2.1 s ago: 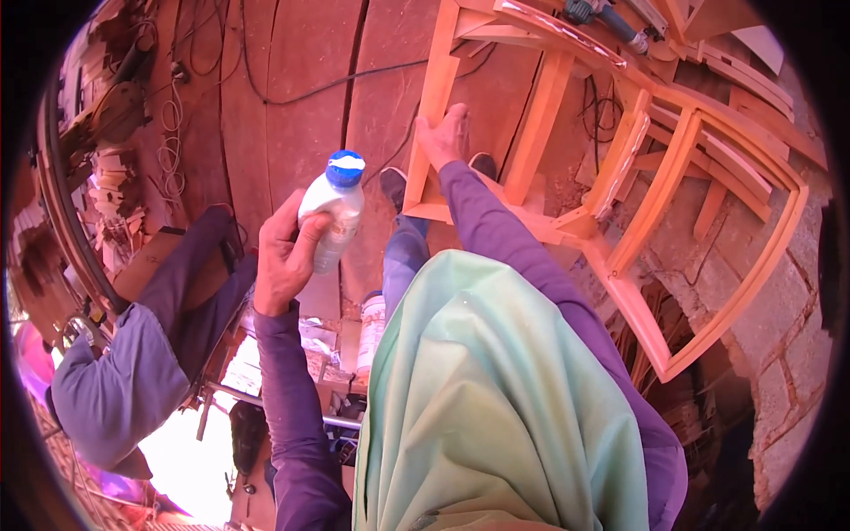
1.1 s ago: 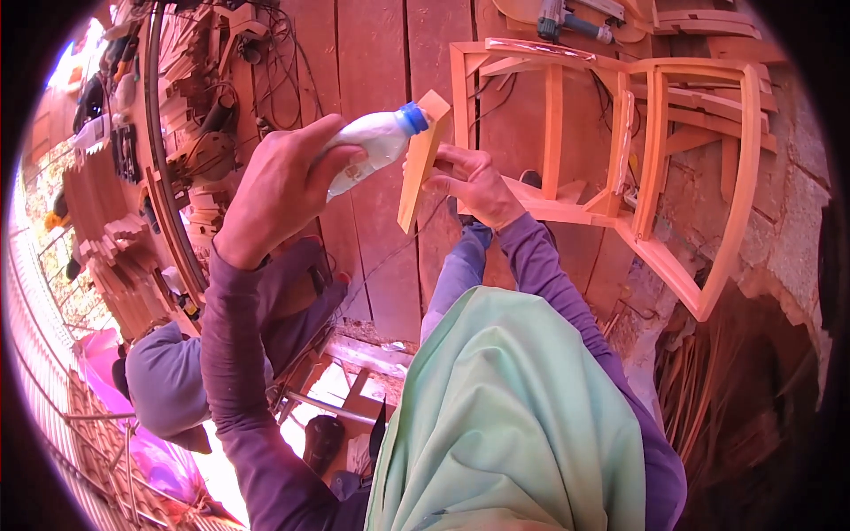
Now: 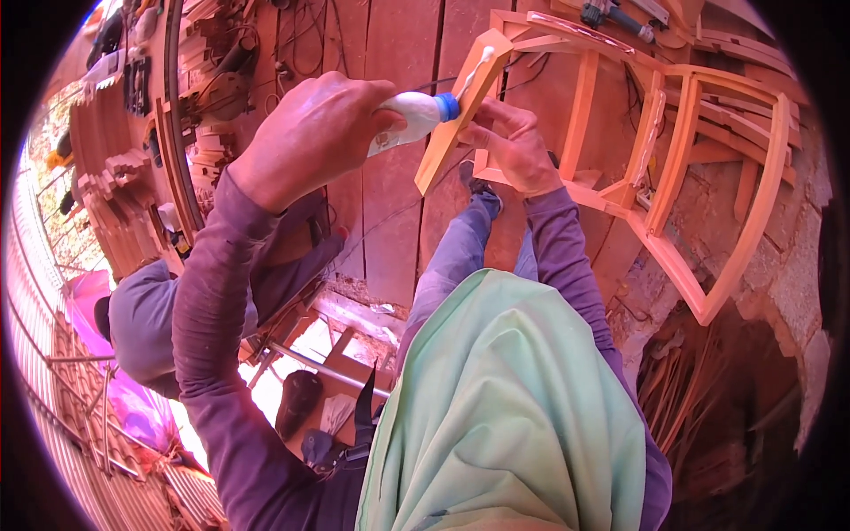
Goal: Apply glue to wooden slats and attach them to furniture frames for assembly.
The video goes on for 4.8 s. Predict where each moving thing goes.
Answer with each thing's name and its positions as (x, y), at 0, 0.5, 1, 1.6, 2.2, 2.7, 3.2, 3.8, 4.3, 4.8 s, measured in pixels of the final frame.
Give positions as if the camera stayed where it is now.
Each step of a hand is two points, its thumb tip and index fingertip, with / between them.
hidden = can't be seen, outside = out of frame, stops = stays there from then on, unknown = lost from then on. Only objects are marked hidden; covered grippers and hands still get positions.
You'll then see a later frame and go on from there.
white glue bottle with blue cap: (402, 119) (393, 151) (379, 161) (384, 156) (407, 166) (395, 145) (378, 144) (381, 145) (383, 145) (431, 126)
straight wooden slat: (461, 113) (478, 98) (510, 84) (502, 92) (523, 89) (546, 91) (516, 99) (492, 93) (495, 85) (495, 85)
slightly curved wooden slat: (574, 192) (574, 192) (574, 192) (574, 192) (574, 192) (574, 192) (574, 192) (574, 192) (574, 192) (554, 190)
left hand: (394, 120)/(390, 107) (385, 154)/(382, 140) (376, 163)/(371, 148) (381, 160)/(373, 141) (398, 170)/(387, 155) (395, 146)/(380, 139) (375, 140)/(371, 145) unknown
right hand: (464, 134)/(452, 110) (480, 116)/(468, 82) (527, 85)/(510, 53) (520, 86)/(502, 56) (528, 91)/(511, 63) (553, 90)/(532, 63) (529, 104)/(520, 96) (506, 94)/(504, 90) (528, 134)/(534, 134) (556, 185)/(556, 196)

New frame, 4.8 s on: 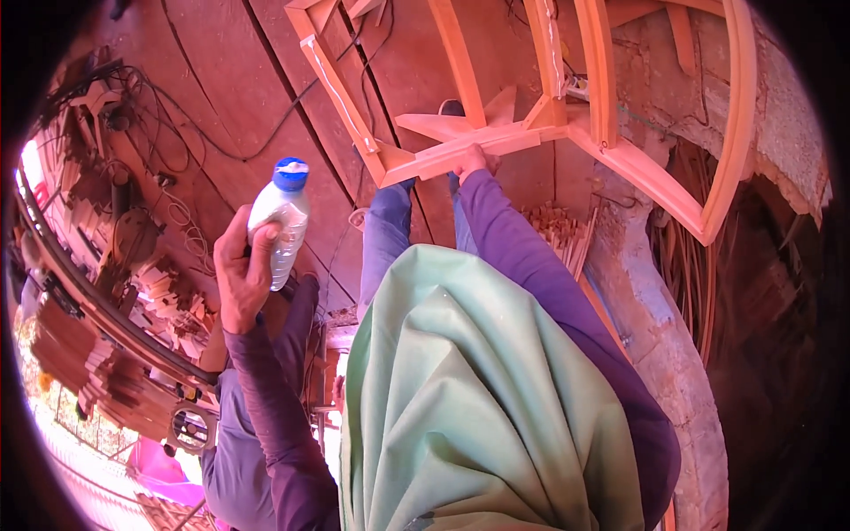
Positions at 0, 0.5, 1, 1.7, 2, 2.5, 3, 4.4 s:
white glue bottle with blue cap: (279, 220) (369, 262) outside (496, 526) (447, 518) outside (355, 423) (286, 357)
slightly curved wooden slat: (467, 150) (501, 162) (482, 269) (469, 241) (484, 278) (467, 271) (483, 286) (652, 256)
left hand: (273, 222)/(275, 223) (357, 296)/(307, 226) outside outside outside outside (327, 445)/(286, 416) (277, 380)/(240, 314)
right hand: (469, 136)/(476, 146) (448, 174)/(449, 127) (390, 253)/(396, 188) (386, 242)/(382, 178) (396, 258)/(394, 204) (384, 255)/(388, 197) (393, 264)/(404, 210) (580, 216)/(623, 143)

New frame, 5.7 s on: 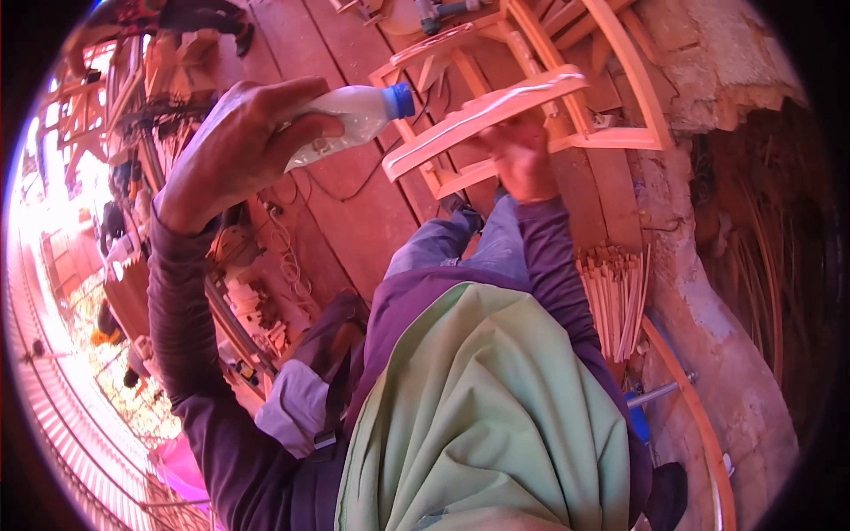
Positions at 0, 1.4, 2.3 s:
white glue bottle with blue cap: (348, 119) (345, 169) (364, 199)
slightly curved wooden slat: (483, 118) (487, 107) (523, 187)
left hand: (334, 121)/(328, 101) (337, 176)/(331, 157) (365, 191)/(358, 199)
right hand: (485, 134)/(483, 100) (495, 121)/(491, 85) (523, 190)/(524, 178)

